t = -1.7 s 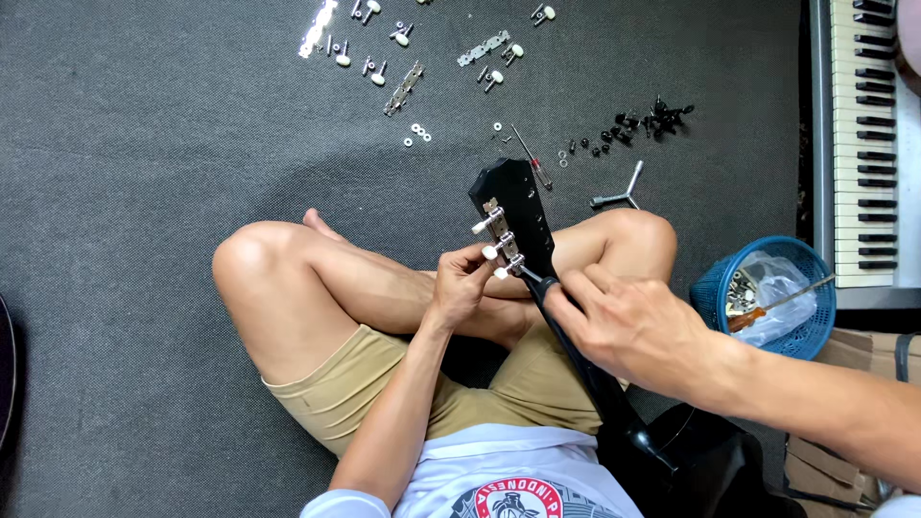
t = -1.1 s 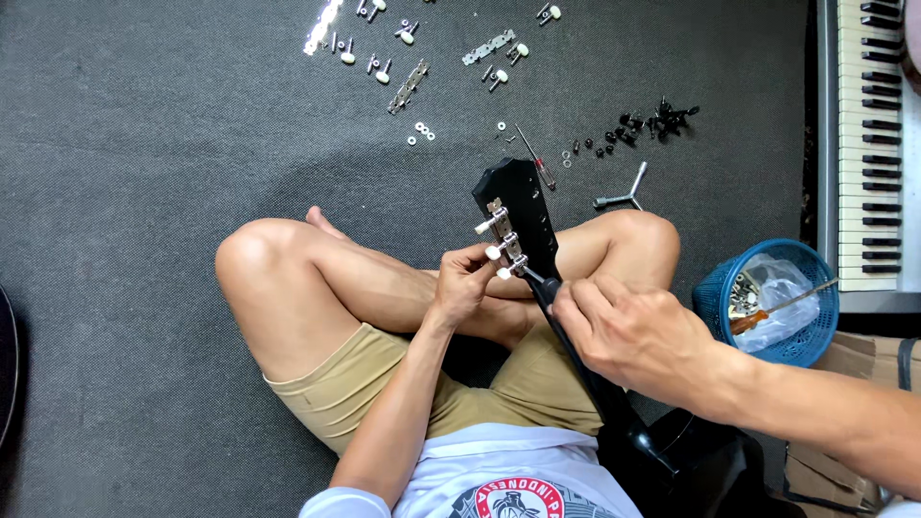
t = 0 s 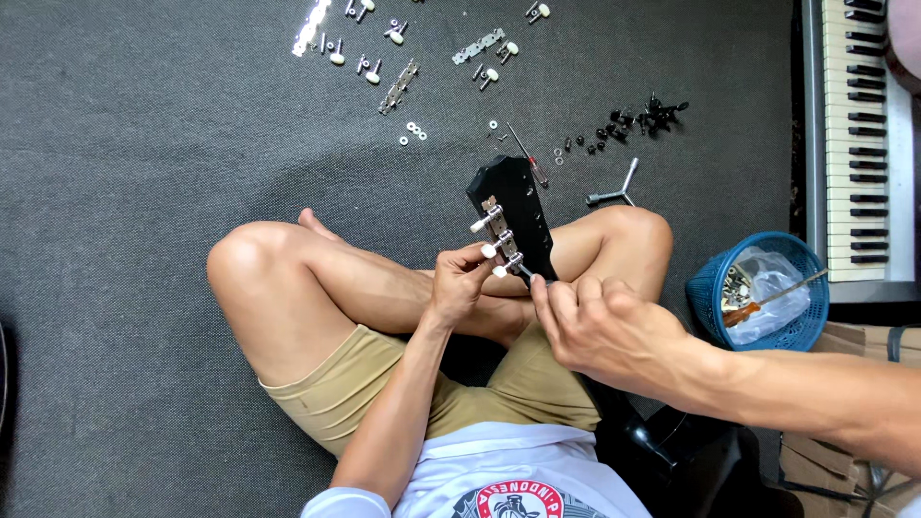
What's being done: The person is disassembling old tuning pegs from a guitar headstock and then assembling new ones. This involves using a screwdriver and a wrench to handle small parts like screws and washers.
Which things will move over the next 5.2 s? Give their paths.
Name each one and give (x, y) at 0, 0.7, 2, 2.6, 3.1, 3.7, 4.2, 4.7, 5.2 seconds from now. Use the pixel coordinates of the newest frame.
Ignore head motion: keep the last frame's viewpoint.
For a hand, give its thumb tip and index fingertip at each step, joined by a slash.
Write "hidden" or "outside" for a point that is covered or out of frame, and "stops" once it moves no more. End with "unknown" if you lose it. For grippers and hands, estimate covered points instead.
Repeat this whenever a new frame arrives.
black acoustic guitar: (602, 391) (604, 399) (614, 375) (610, 381) (595, 387) (601, 385) (636, 395) (637, 401) (563, 276)
black-handled screwdriver: (537, 281) (544, 287) hidden hidden hidden (887, 373) (628, 267) (599, 277) (576, 276)
left hand: (507, 255)/(508, 256) (504, 257)/(508, 256) (497, 255)/(496, 264) (481, 252)/(479, 256) (458, 258)/(454, 259) (464, 262)/(452, 272) (504, 271)/(503, 262) (501, 275)/(501, 265) (518, 267)/(509, 276)
right hand: (569, 319)/(554, 293) (571, 316)/(539, 286) (671, 467)/(621, 427) unknown

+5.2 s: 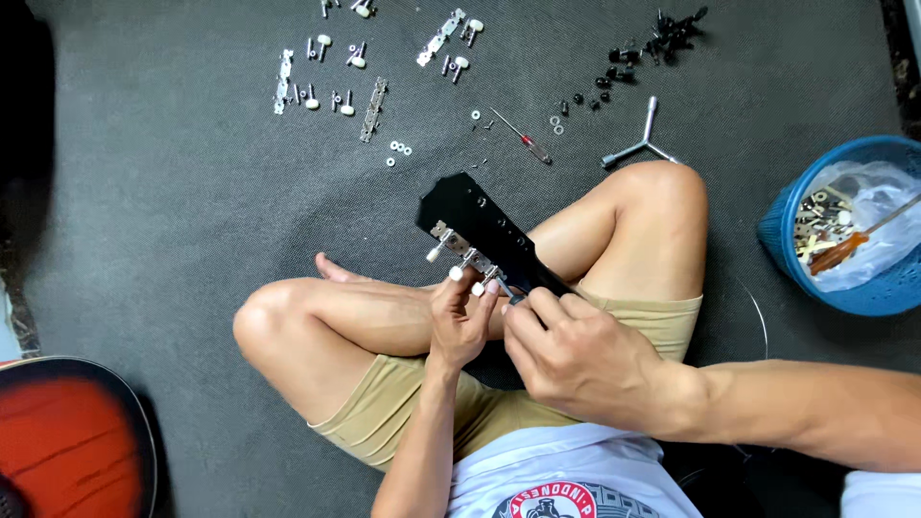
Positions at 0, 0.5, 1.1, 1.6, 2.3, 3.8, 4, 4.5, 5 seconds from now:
black acoustic guitar: (544, 281) (549, 284) (541, 271) (633, 368) (638, 369) (632, 369) stops
black-handled screwdriver: (518, 298) (508, 301) (568, 252) (614, 215) (619, 217) (612, 216) stops
left hand: (491, 283)/(486, 292) (495, 288)/(489, 293) (493, 285)/(489, 300) (501, 278)/(494, 275) (490, 289)/(482, 286) (468, 275)/(477, 302) (466, 291)/(467, 287) (476, 280)/(478, 298) (468, 286)/(475, 300)
right hand: (519, 334)/(520, 319) (520, 339)/(522, 317) (537, 329)/(513, 292) (613, 220)/(605, 205) (619, 219)/(612, 206) (612, 222)/(607, 206) stops

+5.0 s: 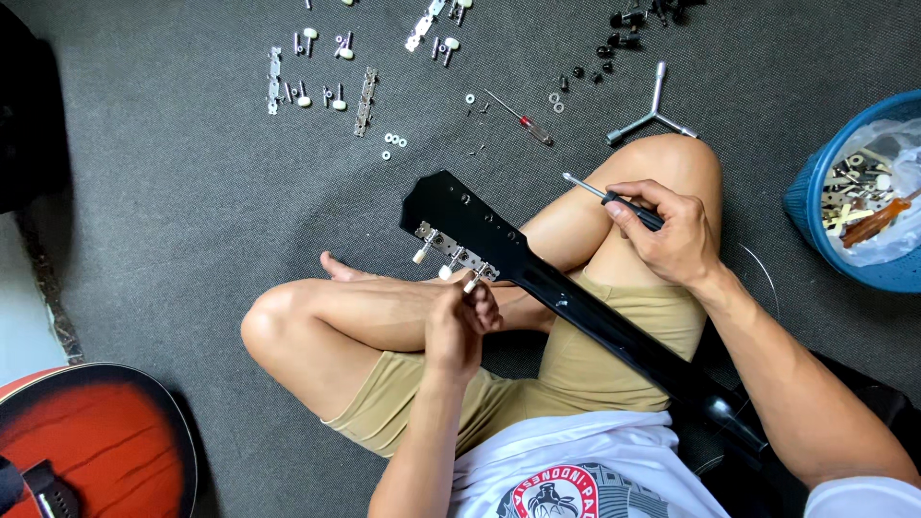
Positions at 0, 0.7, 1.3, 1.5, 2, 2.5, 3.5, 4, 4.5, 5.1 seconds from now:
black acoustic guitar: (640, 355) (639, 355) (639, 354) (639, 355) (640, 354) (639, 354) (605, 326) stops
black-handled screwdriver: (612, 200) (613, 201) (613, 201) (610, 198) (611, 200) (611, 200) (592, 178) (530, 183) (530, 189) (560, 194)
metal tuner mounting plate: (426, 23) (426, 23) (426, 23) (426, 23) (426, 23) (426, 23) (426, 23) (426, 23) (439, 27) (389, 27)
left hand: (467, 282)/(475, 295) (451, 275)/(437, 264) (437, 264)/(438, 272) (439, 264)/(447, 282) (413, 256)/(429, 264) (425, 249)/(426, 251) (404, 187)/(409, 191) (407, 57)/(403, 54) (433, 42)/(417, 35) (404, 42)/(395, 45)
right hand: (613, 204)/(607, 189) (614, 205)/(608, 190) (613, 204)/(608, 190) (611, 205)/(607, 190) (612, 204)/(607, 189) (612, 204)/(606, 188) (589, 177)/(578, 166) (534, 200)/(529, 197) (534, 193)/(533, 197) (523, 154)/(525, 155)

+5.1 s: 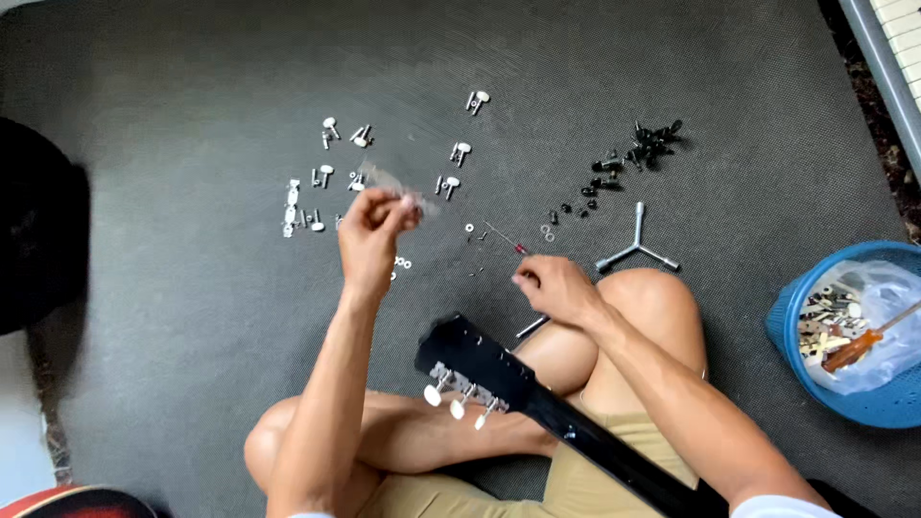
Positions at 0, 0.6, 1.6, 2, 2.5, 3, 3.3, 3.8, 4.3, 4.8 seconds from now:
black acoustic guitar: (619, 463) (610, 472) (611, 459) (609, 461) (622, 485) (612, 468) stops
metal tuner mounting plate: (399, 191) (466, 389) (485, 366) (488, 367) (493, 391) (489, 370) (490, 367) (490, 368) (492, 369) (480, 364)
left hand: (411, 200)/(403, 199) (481, 385)/(458, 388) (498, 387)/(420, 353) (503, 386)/(423, 349) (499, 388)/(396, 380) (495, 375)/(466, 362) (497, 375)/(467, 362) (498, 377)/(457, 360) (495, 377)/(438, 363) (485, 368)/(421, 360)
right hand: (518, 280)/(520, 278) (518, 297)/(516, 301) (514, 388)/(501, 372) (510, 390)/(511, 383) (514, 249)/(512, 249) (484, 243)/(483, 232) (483, 246)/(481, 236) (495, 239)/(489, 228) (481, 256)/(482, 251) (496, 225)/(500, 228)

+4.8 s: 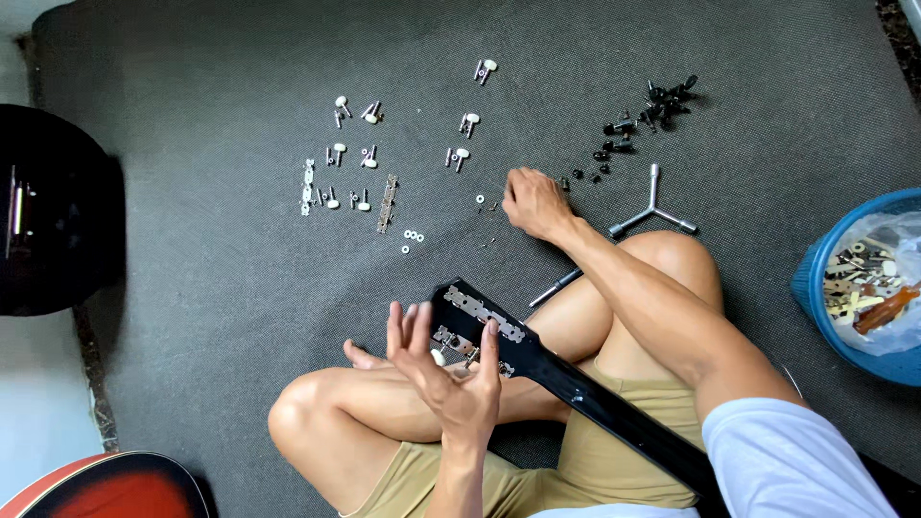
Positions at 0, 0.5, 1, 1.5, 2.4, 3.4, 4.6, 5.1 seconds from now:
black acoustic guitar: (626, 426) (627, 428) (644, 488) stops
small red screwdriver: hidden hidden (570, 225) hidden hidden outside outside (503, 490)
metal tuner mounting plate: (484, 312) (490, 315) (481, 336) (464, 427) (440, 431) (423, 410) (413, 435) (419, 459)
tiny screw: hidden hidden hidden hidden hidden (461, 430) (459, 452) (493, 410)
left hand: (491, 322)/(426, 311) (490, 319)/(480, 311) (463, 354)/(462, 354) (469, 439)/(448, 422) (428, 425)/(406, 393) (452, 425)/(465, 418) (447, 445)/(458, 439) (448, 448)/(454, 449)
right hand: (507, 194)/(511, 197) (494, 207)/(499, 212) (528, 223)/(531, 226) (506, 204)/(507, 204) (495, 209)/(491, 205) (473, 464)/(458, 442) (504, 467)/(482, 441) (518, 458)/(465, 458)

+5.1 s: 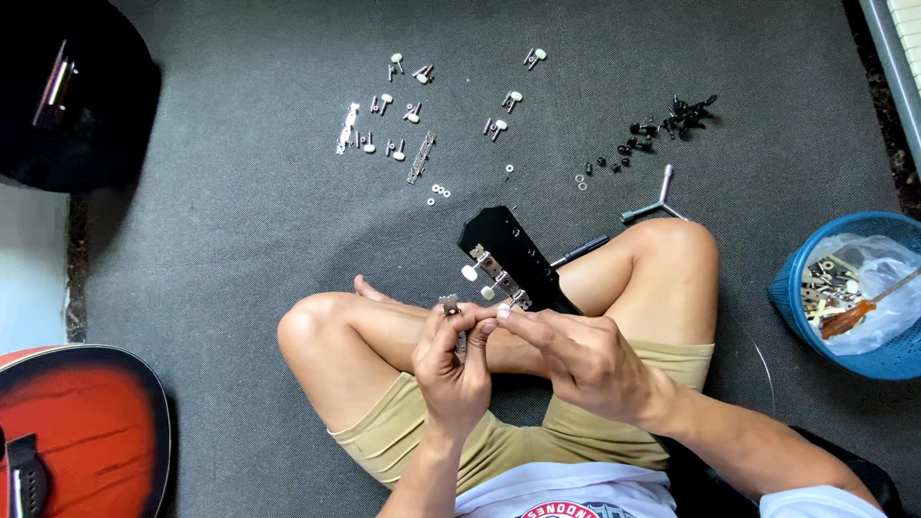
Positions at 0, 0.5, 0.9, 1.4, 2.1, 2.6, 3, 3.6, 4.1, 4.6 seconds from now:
black acoustic guitar: (665, 439) (665, 439) (665, 439) (687, 375) (634, 354) (616, 355) (609, 360) (578, 389) (567, 401) (571, 392)
small red screwdriver: (554, 309) (580, 289) (599, 275) (608, 265) hidden hidden hidden hidden hidden (517, 235)
metal tuner mounting plate: (456, 324) (480, 296) (520, 239) (522, 249) (526, 248) (525, 253) (528, 256) (533, 278) (521, 267) (517, 255)
tiny screw: (526, 295) (557, 270) (579, 251) (594, 250) (516, 220) hidden hidden hidden hidden (486, 232)
left hand: (484, 318)/(490, 319) (487, 311)/(497, 277) (519, 254)/(495, 214) (512, 231)/(499, 216) (517, 229)/(479, 200) (510, 233)/(477, 202) (510, 236)/(478, 203) (508, 233)/(500, 235) (506, 231)/(504, 227) (511, 252)/(457, 206)
right hand: (542, 340)/(504, 319) (546, 322)/(525, 292) (602, 277)/(580, 253) (610, 269)/(592, 247) (551, 234)/(532, 223) (537, 231)/(522, 226) (538, 229)/(523, 231) (517, 217)/(518, 220) (573, 228)/(541, 218) (554, 248)/(525, 239)

